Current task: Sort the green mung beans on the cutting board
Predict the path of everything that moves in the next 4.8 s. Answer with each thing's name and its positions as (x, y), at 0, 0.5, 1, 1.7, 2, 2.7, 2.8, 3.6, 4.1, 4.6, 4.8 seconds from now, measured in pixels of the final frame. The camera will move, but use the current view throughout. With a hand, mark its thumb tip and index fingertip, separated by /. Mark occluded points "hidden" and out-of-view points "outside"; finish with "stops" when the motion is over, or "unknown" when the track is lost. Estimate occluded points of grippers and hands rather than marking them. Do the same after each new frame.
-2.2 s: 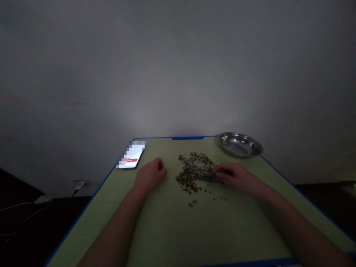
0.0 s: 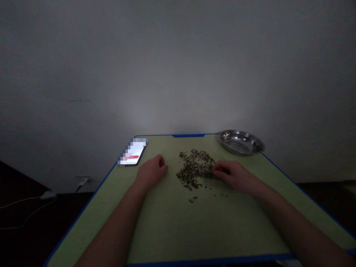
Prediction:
clear plastic protractor: (220, 179) (215, 181) (215, 186) (225, 192) (217, 200) (210, 198) (208, 196) (215, 203) (212, 195) (206, 196) (208, 199)
right hand: (215, 172)/(214, 177) (209, 172)/(209, 175) (210, 178)/(209, 181) (220, 181)/(219, 184) (213, 187)/(212, 191) (205, 187)/(204, 190) (205, 186)/(203, 190) (210, 191)/(209, 197) (210, 186)/(208, 190) (204, 186)/(202, 190) (205, 188)/(203, 193)

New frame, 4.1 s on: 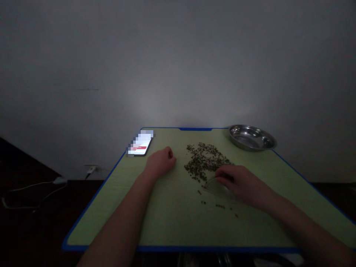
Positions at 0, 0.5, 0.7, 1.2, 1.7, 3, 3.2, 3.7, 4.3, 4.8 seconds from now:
clear plastic protractor: (220, 187) (214, 188) (216, 190) (213, 195) (209, 188) (211, 204) (222, 196) (218, 209) (196, 220) (211, 224)
right hand: (218, 179)/(215, 182) (211, 178)/(209, 181) (212, 180)/(211, 184) (210, 183)/(209, 188) (205, 178)/(205, 181) (204, 193)/(202, 196) (217, 185)/(217, 189) (215, 195)/(214, 199) (191, 209)/(189, 213) (203, 210)/(201, 215)

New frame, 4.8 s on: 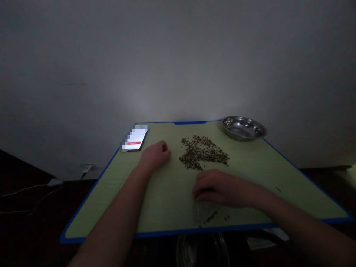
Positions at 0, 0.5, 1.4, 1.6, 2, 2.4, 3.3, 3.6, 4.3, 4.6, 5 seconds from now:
clear plastic protractor: (205, 210) (222, 207) (212, 216) (212, 217) (219, 194) (246, 159) (224, 170) (231, 169) (223, 172) (225, 170) (232, 176)
right hand: (197, 198)/(195, 203) (215, 194)/(215, 198) (204, 202)/(203, 205) (204, 205)/(203, 208) (218, 183)/(219, 188) (248, 152)/(246, 154) (220, 161)/(217, 163) (226, 159)/(227, 165) (217, 166)/(216, 169) (218, 164)/(218, 167) (223, 169)/(225, 173)

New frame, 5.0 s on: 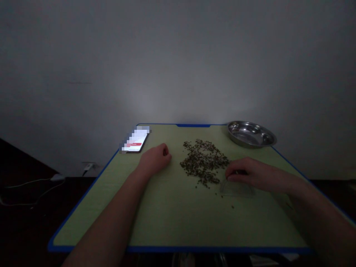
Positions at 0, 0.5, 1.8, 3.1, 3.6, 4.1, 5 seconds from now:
clear plastic protractor: (236, 186) (236, 183) (222, 190) (218, 177) (211, 173) (203, 174) (208, 182)
left hand: (167, 155)/(166, 156) (167, 155)/(166, 156) (167, 156)/(166, 156) (168, 156)/(166, 156) (167, 155)/(165, 156) (167, 155)/(165, 156) (172, 149)/(168, 153)
right hand: (227, 178)/(229, 183) (227, 175)/(227, 179) (213, 175)/(213, 180) (214, 169)/(213, 173) (207, 166)/(208, 168) (198, 167)/(201, 167) (203, 173)/(205, 174)

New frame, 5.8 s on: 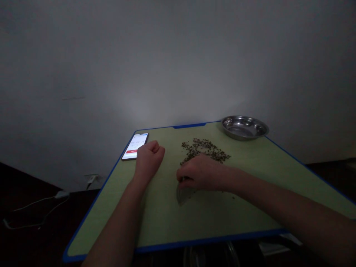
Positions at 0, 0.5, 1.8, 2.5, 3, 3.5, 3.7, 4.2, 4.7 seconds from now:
clear plastic protractor: (186, 192) (197, 196) (222, 200) (220, 221) (222, 216) (213, 181) (207, 164) (209, 152) (214, 147)
pile of green mung beans: (202, 152) (202, 152) (202, 152) (202, 152) (202, 152) (202, 152) (195, 154) (198, 152) (201, 152)
left hand: (160, 149)/(153, 155) (169, 158)/(165, 161) stops
right hand: (181, 187)/(183, 184) (191, 194)/(190, 192) (214, 189)/(218, 191) (211, 213)/(215, 212) (215, 207)/(221, 209) (207, 173)/(210, 173) (202, 160)/(206, 159) (203, 146)/(206, 145) (209, 141)/(212, 141)

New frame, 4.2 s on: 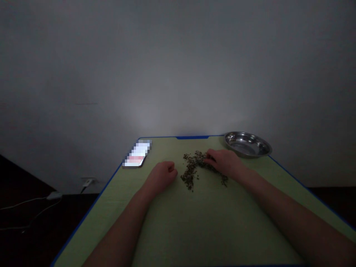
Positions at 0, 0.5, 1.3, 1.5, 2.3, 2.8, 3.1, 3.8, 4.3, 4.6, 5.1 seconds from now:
clear plastic protractor: (211, 166) (217, 161) (214, 168) (212, 173) (215, 177) (216, 177) (215, 176) (216, 178) (213, 182) stops
right hand: (205, 159)/(209, 159) (212, 155)/(215, 156) (206, 164)/(209, 165) (205, 168)/(208, 170) (208, 172)/(213, 174) (208, 173)/(213, 175) (207, 173)/(211, 174) (208, 175)/(213, 177) (205, 176)/(209, 177) stops

